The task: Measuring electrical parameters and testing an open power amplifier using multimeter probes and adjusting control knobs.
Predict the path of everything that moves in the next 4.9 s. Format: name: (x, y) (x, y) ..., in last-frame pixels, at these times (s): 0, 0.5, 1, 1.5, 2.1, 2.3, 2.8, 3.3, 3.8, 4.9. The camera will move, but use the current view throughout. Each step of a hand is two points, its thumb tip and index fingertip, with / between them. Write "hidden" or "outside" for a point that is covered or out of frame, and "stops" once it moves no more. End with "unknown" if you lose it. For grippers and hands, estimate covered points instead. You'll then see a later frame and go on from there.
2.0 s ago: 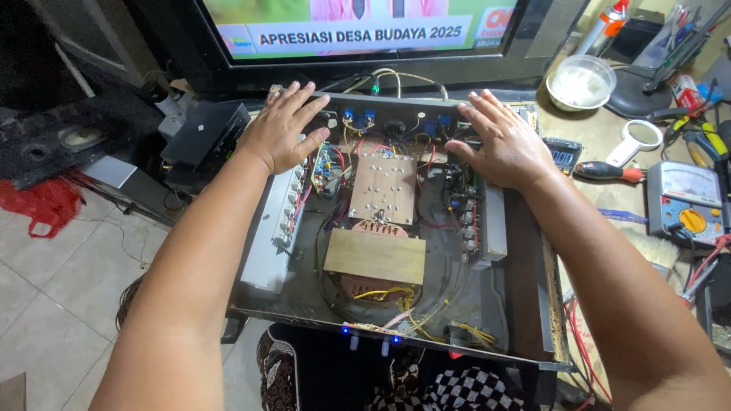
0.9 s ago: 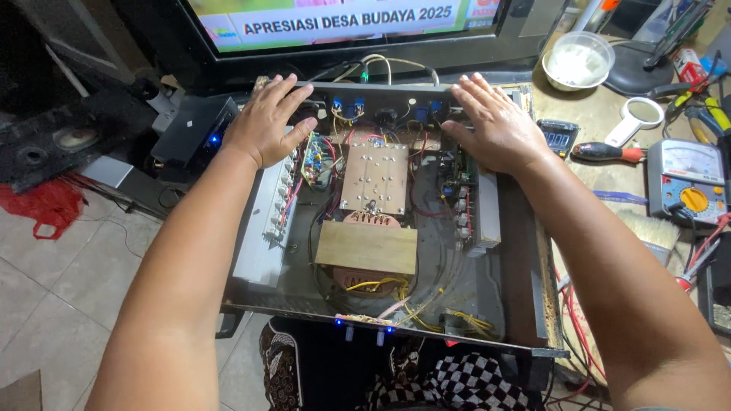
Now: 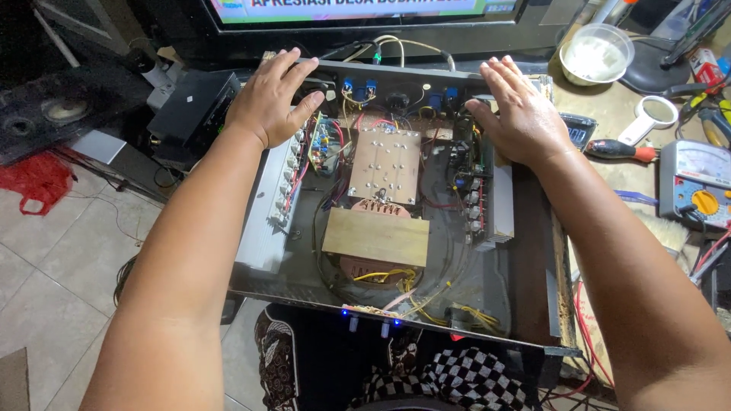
right hand: (471, 104)/(483, 66) (469, 103)/(485, 65) (470, 104)/(486, 65) (471, 102)/(487, 66) (476, 100)/(488, 66) (476, 100)/(489, 65) (475, 102)/(489, 65) (476, 103)/(491, 65) (561, 80)/(561, 64) unknown

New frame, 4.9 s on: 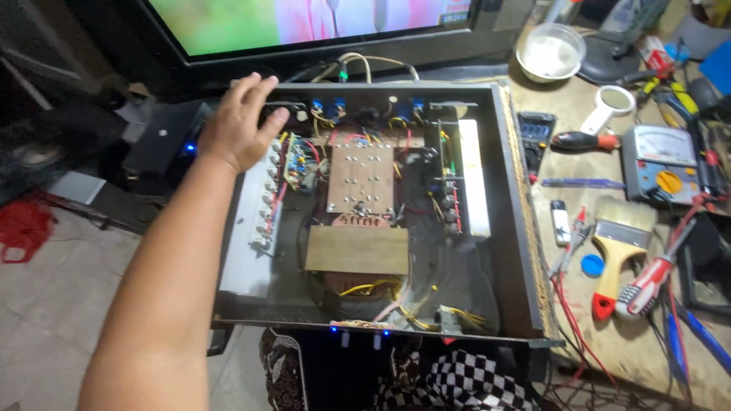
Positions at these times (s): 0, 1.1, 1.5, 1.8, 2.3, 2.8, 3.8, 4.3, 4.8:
red multimeter test lead: (568, 314) (568, 314) (588, 368) (573, 378) (580, 328) (582, 325) (598, 301) (585, 248) (580, 282)
left hand: (283, 113)/(275, 82) (283, 111)/(271, 90) (287, 109)/(268, 101) (280, 108)/(264, 88) (275, 113)/(269, 80) stops

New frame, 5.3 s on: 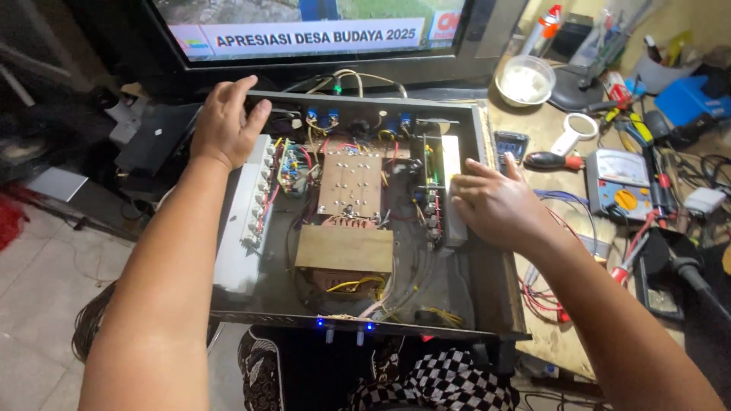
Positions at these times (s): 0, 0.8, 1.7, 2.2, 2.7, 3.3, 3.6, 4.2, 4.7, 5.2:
left hand: (264, 104)/(255, 79) (267, 162)/(263, 151) (332, 367)/(337, 358) (332, 345)/(339, 342) stops
right hand: (454, 197)/(451, 192) (466, 202)/(457, 190) (427, 76)/(439, 106) (425, 74)/(439, 105) (425, 76)/(447, 111) (424, 78)/(441, 110) (420, 82)/(435, 113) stops

